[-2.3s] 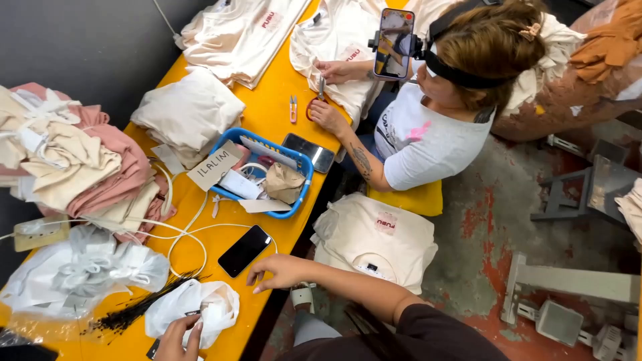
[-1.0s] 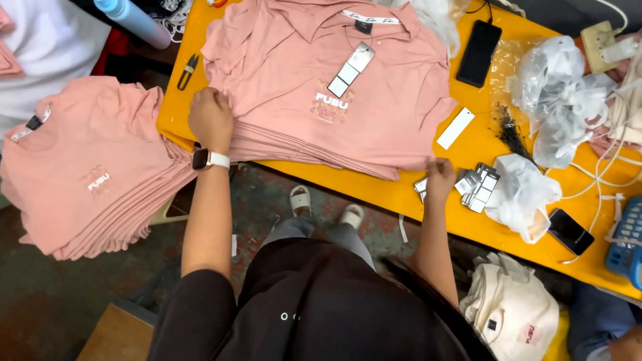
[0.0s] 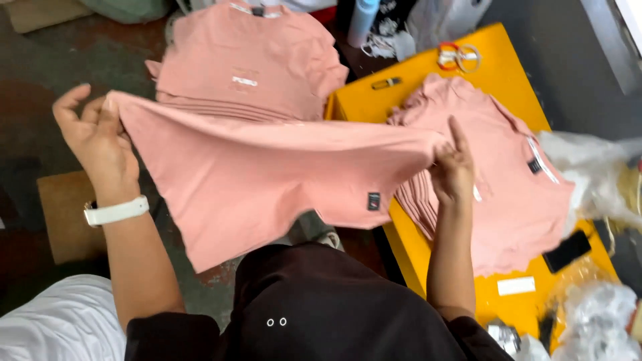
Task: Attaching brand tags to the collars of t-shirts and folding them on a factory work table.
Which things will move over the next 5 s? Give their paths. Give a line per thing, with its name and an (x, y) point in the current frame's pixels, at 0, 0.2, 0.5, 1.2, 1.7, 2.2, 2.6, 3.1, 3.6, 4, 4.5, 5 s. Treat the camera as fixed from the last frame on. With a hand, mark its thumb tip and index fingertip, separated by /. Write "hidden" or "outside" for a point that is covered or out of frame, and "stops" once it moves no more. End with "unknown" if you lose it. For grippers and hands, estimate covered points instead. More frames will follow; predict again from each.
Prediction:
pink FUBU t-shirt: (281, 175) (239, 92) outside (268, 72) stops
black and white hang tag: hidden hidden hidden hidden (495, 349) (495, 349) (495, 349) (490, 352) (529, 323) (518, 285) (497, 308) (495, 311)
left hand: (112, 103)/(85, 94) (74, 20)/outside outside (328, 173)/(330, 172) (450, 268)/(455, 268) (462, 315)/(459, 311) (460, 310)/(457, 305) (464, 307)/(462, 305) (530, 317)/(531, 316) (528, 283)/(539, 279) (504, 310)/(508, 310) (504, 316)/(507, 317)
right hand: (434, 149)/(452, 121) (389, 65)/(412, 27) outside (361, 234)/(362, 234) (448, 317)/(468, 323) (455, 318)/(473, 325) (508, 354)/outside (489, 356)/(487, 359) (534, 334)/(567, 334) (531, 344)/(533, 348) outside outside

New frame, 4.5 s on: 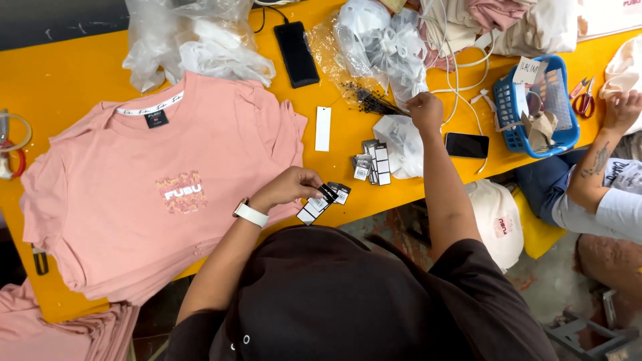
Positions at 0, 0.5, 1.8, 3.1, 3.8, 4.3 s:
pink FUBU t-shirt: (169, 183) (169, 183) (169, 183) (169, 183) (155, 185) (145, 184)
black and white hang tag: (317, 205) (314, 218) (256, 198) (174, 186) (170, 176) (170, 176)
thin black string fastener: hidden hidden (297, 120) (190, 146) (167, 125) (149, 116)
left hand: (320, 198)/(323, 190) (321, 211)/(324, 205) (250, 186)/(244, 178) (172, 182)/(169, 174) (147, 125)/(145, 129) (143, 125)/(145, 130)
right hand: (407, 105)/(408, 103) (409, 111)/(409, 105) (297, 123)/(297, 117) (187, 121)/(188, 118) (172, 124)/(164, 110) (165, 122)/(134, 95)

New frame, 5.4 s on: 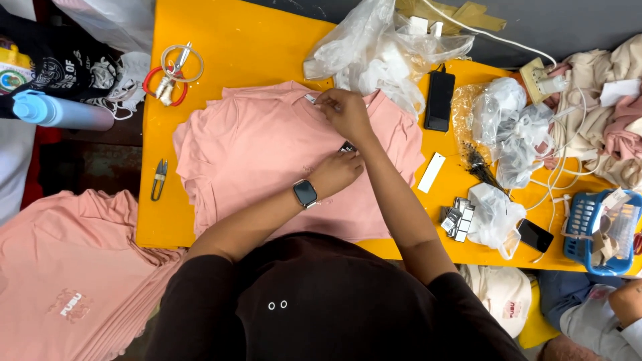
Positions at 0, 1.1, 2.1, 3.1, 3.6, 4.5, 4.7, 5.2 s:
pink FUBU t-shirt: (299, 162) (301, 164) (303, 177) (237, 344) outside (51, 321) (81, 289) (96, 275)
black and white hang tag: (346, 150) (325, 150) (328, 158) hidden hidden hidden hidden hidden
thin black string fastener: (336, 128) (323, 121) (320, 131) hidden hidden hidden hidden hidden
left hand: (355, 168)/(354, 171) (321, 119)/(318, 118) (220, 179)/(218, 184) outside outside outside outside (29, 294)/(36, 298)
right hand: (321, 107)/(316, 102) (325, 118)/(324, 119) (388, 227)/(398, 223) (434, 258)/(422, 248) (131, 249)/(112, 237) (108, 281)/(88, 268) (105, 249)/(83, 235) (137, 280)/(117, 270)

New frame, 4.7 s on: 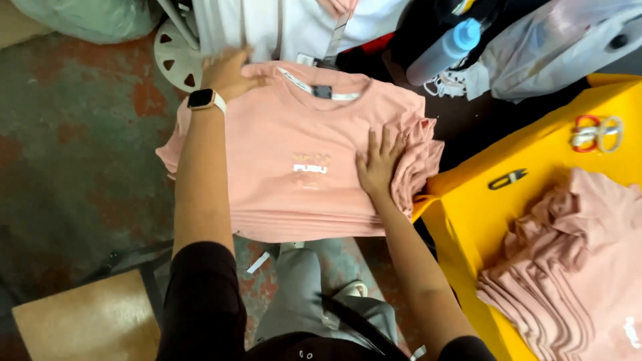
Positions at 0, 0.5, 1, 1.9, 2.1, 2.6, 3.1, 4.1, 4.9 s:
pink FUBU t-shirt: (306, 155) (314, 157) (323, 162) (352, 162) stops
left hand: (274, 81)/(253, 49) (250, 108)/(240, 114) (293, 234)/(286, 208) outside outside outside outside outside outside
right hand: (358, 153)/(371, 128) (333, 198)/(334, 174) outside outside outside outside outside outside outside

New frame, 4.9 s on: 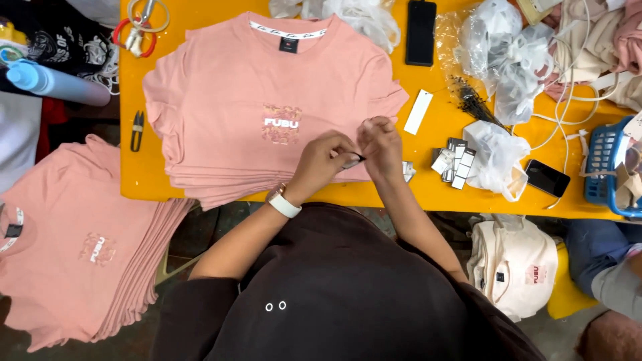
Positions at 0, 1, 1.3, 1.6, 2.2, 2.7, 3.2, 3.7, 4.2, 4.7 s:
black and white hang tag: (352, 161) (283, 149) (281, 152) (289, 146) (283, 136) (289, 122) (241, 117) (287, 109) stops
thin black string fastener: (363, 153) (290, 148) (291, 144) (300, 133) (297, 121) (296, 120) (303, 94) (308, 75) stops
left hand: (358, 157)/(355, 151) (283, 153)/(276, 150) (290, 146)/(279, 141) (291, 136)/(287, 130) (283, 121)/(281, 116) (283, 124)/(286, 120) (285, 127)/(289, 127) (281, 63)/(285, 52) (288, 58)/(286, 59) (287, 52)/(285, 56)
right hand: (367, 124)/(372, 121) (290, 147)/(298, 151) (293, 143)/(298, 153) (303, 134)/(311, 143) (296, 123)/(307, 134) (296, 121)/(305, 130) (303, 115)/(301, 113) (310, 60)/(310, 52) (300, 59)/(298, 51) (303, 57)/(299, 46)

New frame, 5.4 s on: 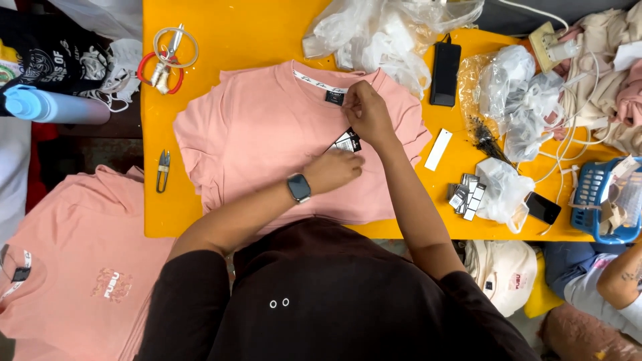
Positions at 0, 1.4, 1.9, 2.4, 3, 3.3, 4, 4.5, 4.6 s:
black and white hang tag: (346, 142) (325, 134) (326, 134) (326, 137) (325, 139) (325, 138) (326, 144) stops
thin black string fastener: (352, 125) (315, 101) (316, 101) (316, 104) (317, 108) (318, 108) stops
left hand: (356, 170)/(355, 173) (308, 102)/(313, 99) (309, 104)/(314, 101) (309, 105)/(313, 102) (309, 111)/(308, 104) (312, 108)/(315, 102) (314, 113)/(318, 109) (274, 123)/(272, 119) (210, 147)/(207, 148)
right hand: (345, 109)/(350, 98) (321, 98)/(317, 94) (323, 96)/(320, 95) (316, 100)/(318, 100) (318, 105)/(322, 101) (319, 103)/(321, 103) (312, 108)/(318, 116) (409, 132)/(417, 117) (428, 179)/(430, 183)

